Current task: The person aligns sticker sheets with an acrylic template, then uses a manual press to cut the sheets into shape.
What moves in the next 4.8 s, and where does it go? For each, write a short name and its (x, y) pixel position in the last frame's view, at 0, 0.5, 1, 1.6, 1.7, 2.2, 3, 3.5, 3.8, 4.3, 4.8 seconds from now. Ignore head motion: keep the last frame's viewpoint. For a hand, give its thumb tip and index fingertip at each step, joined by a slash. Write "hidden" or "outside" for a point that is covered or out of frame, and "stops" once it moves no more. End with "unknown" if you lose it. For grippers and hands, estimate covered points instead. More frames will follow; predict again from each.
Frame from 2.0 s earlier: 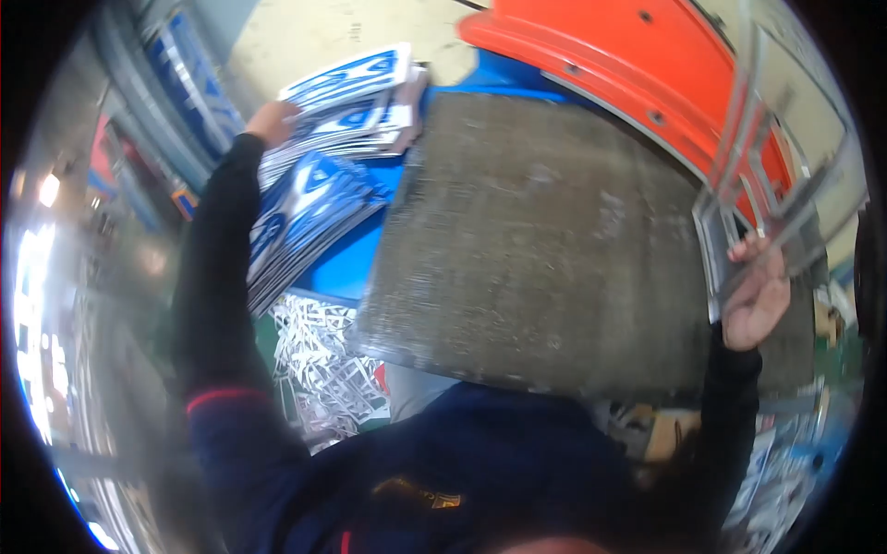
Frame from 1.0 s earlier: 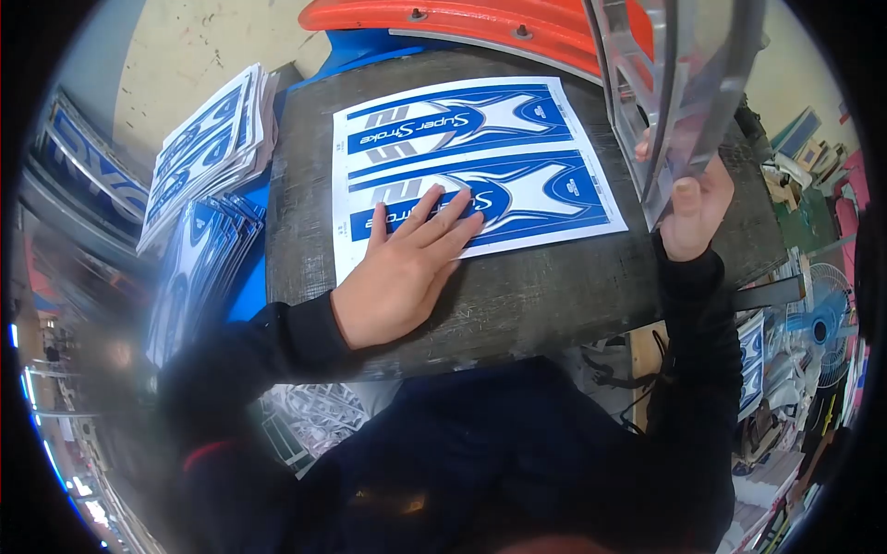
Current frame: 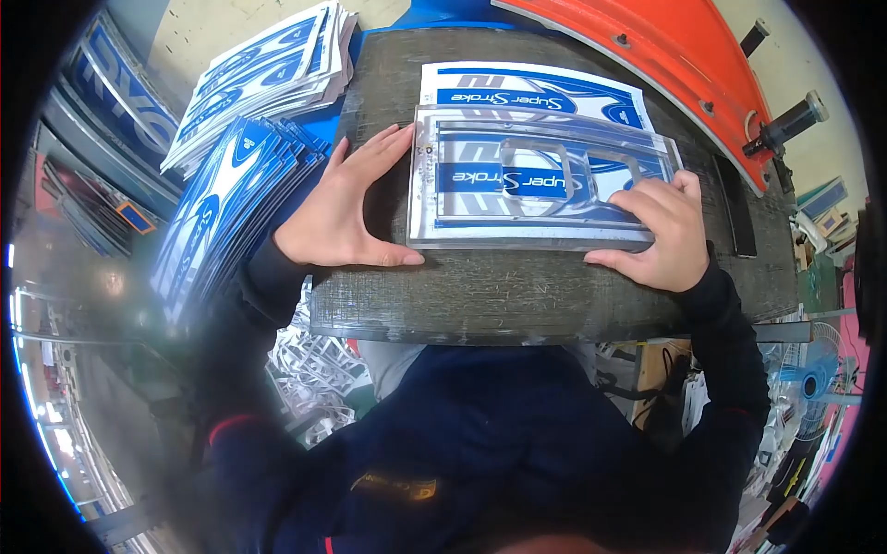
clear acrylic cutting template: (543, 180) (536, 181) (540, 176) (608, 189) (609, 187) (602, 185) (550, 190) (548, 191) (603, 181) (559, 160) (553, 167)
right hand: (593, 261)/(621, 203) (587, 264)/(616, 207) (598, 274)/(613, 199) (652, 261)/(684, 174) stops

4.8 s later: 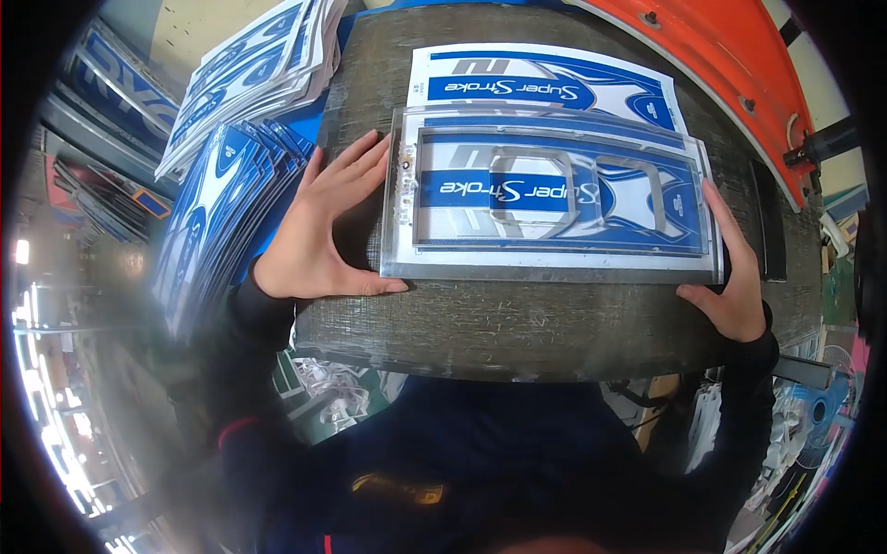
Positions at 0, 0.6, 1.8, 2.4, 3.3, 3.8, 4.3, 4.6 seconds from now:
clear acrylic cutting template: (552, 194) (412, 230) stops
orange press head with handles: (721, 62) (682, 13) (671, 154) (579, 156) (569, 134) (604, 92) (668, 23) outside

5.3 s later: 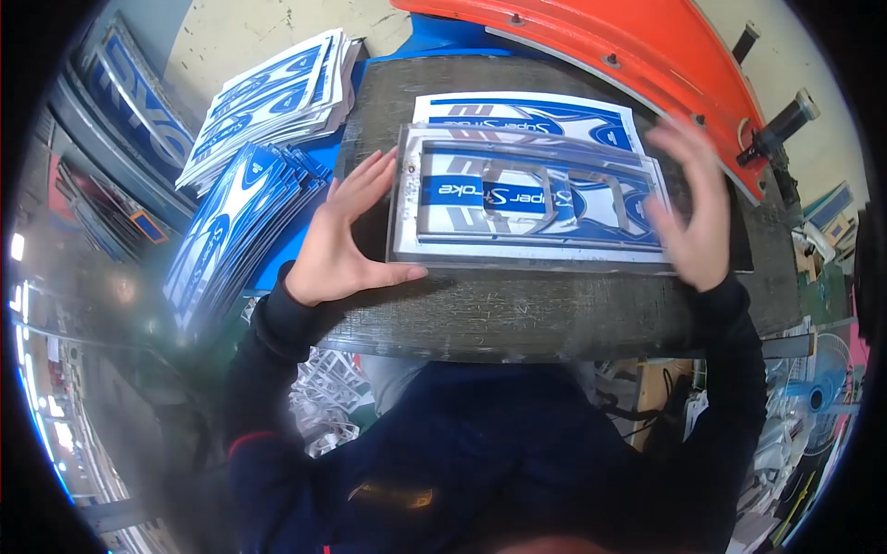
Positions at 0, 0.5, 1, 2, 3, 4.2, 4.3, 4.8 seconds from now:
clear acrylic cutting template: (534, 197) (539, 192) (634, 96) (740, 153) (707, 107) (526, 174) stops
blue SuperStroke sticker: hidden hidden (544, 209) (592, 229) (236, 215) stops
left hand: (417, 280)/(396, 164) (424, 264)/(378, 125) (393, 247)/(411, 212) (501, 268)/(530, 246) (366, 183)/(355, 120) (411, 246)/(407, 139) (409, 244)/(404, 142) (405, 241)/(401, 141)
right hand: (651, 190)/(665, 142) (580, 279)/(604, 220) (649, 221)/(666, 178) (751, 247)/(709, 185) (716, 235)/(692, 180) (571, 245)/(597, 191) (569, 244)/(593, 191) (564, 247)/(588, 191)

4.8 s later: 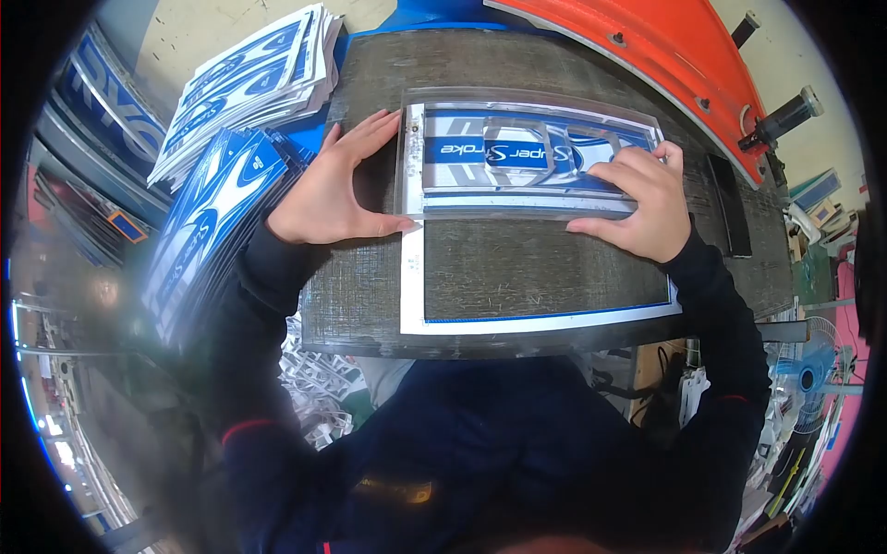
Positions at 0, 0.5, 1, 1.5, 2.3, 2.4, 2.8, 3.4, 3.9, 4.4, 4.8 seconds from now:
clear acrylic cutting template: (534, 155) (534, 157) (557, 162) (560, 161) (559, 162) (558, 162) (559, 163) (538, 156) stops
orange press head with handles: (658, 44) (658, 44) (658, 44) (658, 44) (658, 44) (658, 44) (658, 44) (658, 44) (658, 44) outside outside
right hand: (575, 232)/(599, 174) (589, 234)/(600, 167) (640, 228)/(663, 147) (637, 231)/(662, 149) (638, 232)/(661, 149) (636, 233)/(660, 151) (637, 234)/(659, 152) (645, 232)/(657, 148) (702, 163)/(743, 118) (786, 86)/(784, 100) (794, 117)/(788, 132)

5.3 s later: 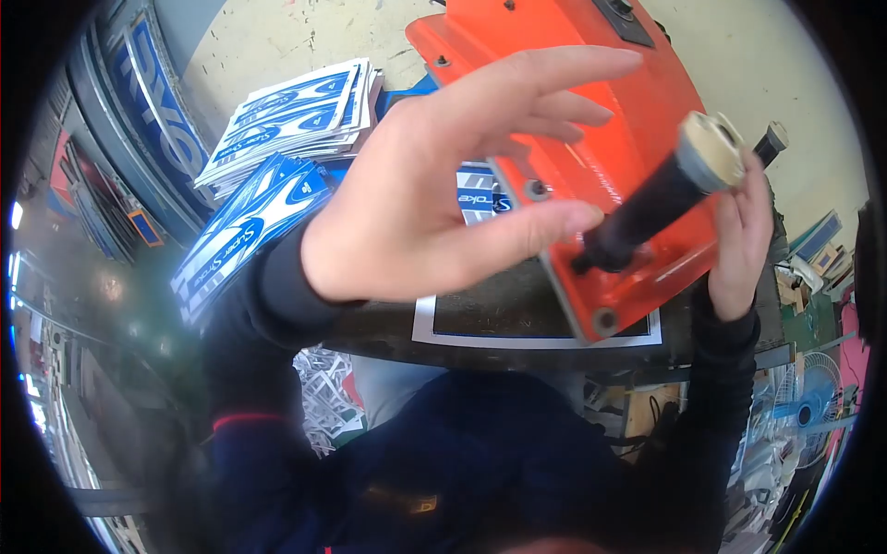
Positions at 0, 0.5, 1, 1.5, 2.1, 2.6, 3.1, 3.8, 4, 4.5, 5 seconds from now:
clear acrylic cutting template: (480, 194) (480, 194) (480, 194) (480, 194) (480, 194) (480, 194) (480, 194) (480, 194) (493, 177) (569, 111) (698, 157)
blue and white sticker sheet: (520, 270) (520, 270) (520, 270) (520, 270) (520, 270) (520, 270) (520, 270) (520, 270) (520, 270) (520, 270) (543, 254)
orange press head with handles: (603, 152) (567, 161) (551, 161) (555, 159) (568, 176) (612, 126) (636, 91) (632, 97) stops
left hand: (570, 227)/(600, 58) (391, 112)/(363, 52) (315, 104)/(294, 118) (324, 154)/(276, 92) (420, 231)/(381, 134) (441, 260)/(415, 141) (442, 258)/(422, 144) (443, 264)/(428, 149) unknown
right hand: (717, 187)/(724, 135) (757, 138)/(779, 132) (731, 154)/(760, 150) (732, 154)/(764, 144) (767, 138)/(794, 132) (816, 204)/(761, 144) (778, 140)/(765, 139) (578, 256)/(597, 199) (562, 266)/(581, 219) (645, 192)/(639, 176) (727, 224)/(682, 189)

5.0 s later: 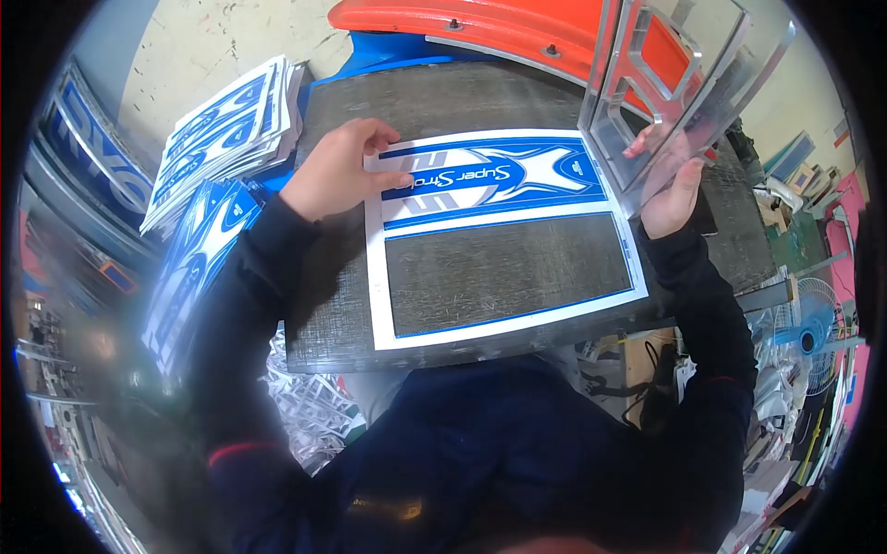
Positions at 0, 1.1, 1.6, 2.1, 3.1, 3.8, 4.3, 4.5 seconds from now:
clear acrylic cutting template: (663, 90) (674, 100) (642, 81) (640, 85) (642, 69) (648, 62) (672, 95) (685, 104)
blue and white sticker sheet: (499, 222) (498, 224) (498, 224) (498, 224) (108, 209) hidden hidden hidden
blue SuperStroke sticker: (492, 180) (486, 179) (168, 139) (193, 253) stops
blue and white sticker sheet: (212, 134) (212, 134) (212, 134) (212, 134) (212, 134) (221, 120) (405, 98) (462, 166)
left hand: (402, 180)/(392, 141) (423, 180)/(420, 180) (119, 214)/(125, 200) (263, 247)/(249, 185) (103, 164)/(95, 163) (188, 170)/(181, 160) (372, 163)/(400, 132) (456, 235)/(492, 211)
right hand: (703, 163)/(644, 127) (714, 161)/(649, 128) (718, 165)/(659, 125) (715, 169)/(658, 127) (712, 160)/(661, 129) (710, 162)/(662, 123) (695, 142)/(664, 124) (693, 150)/(667, 130)

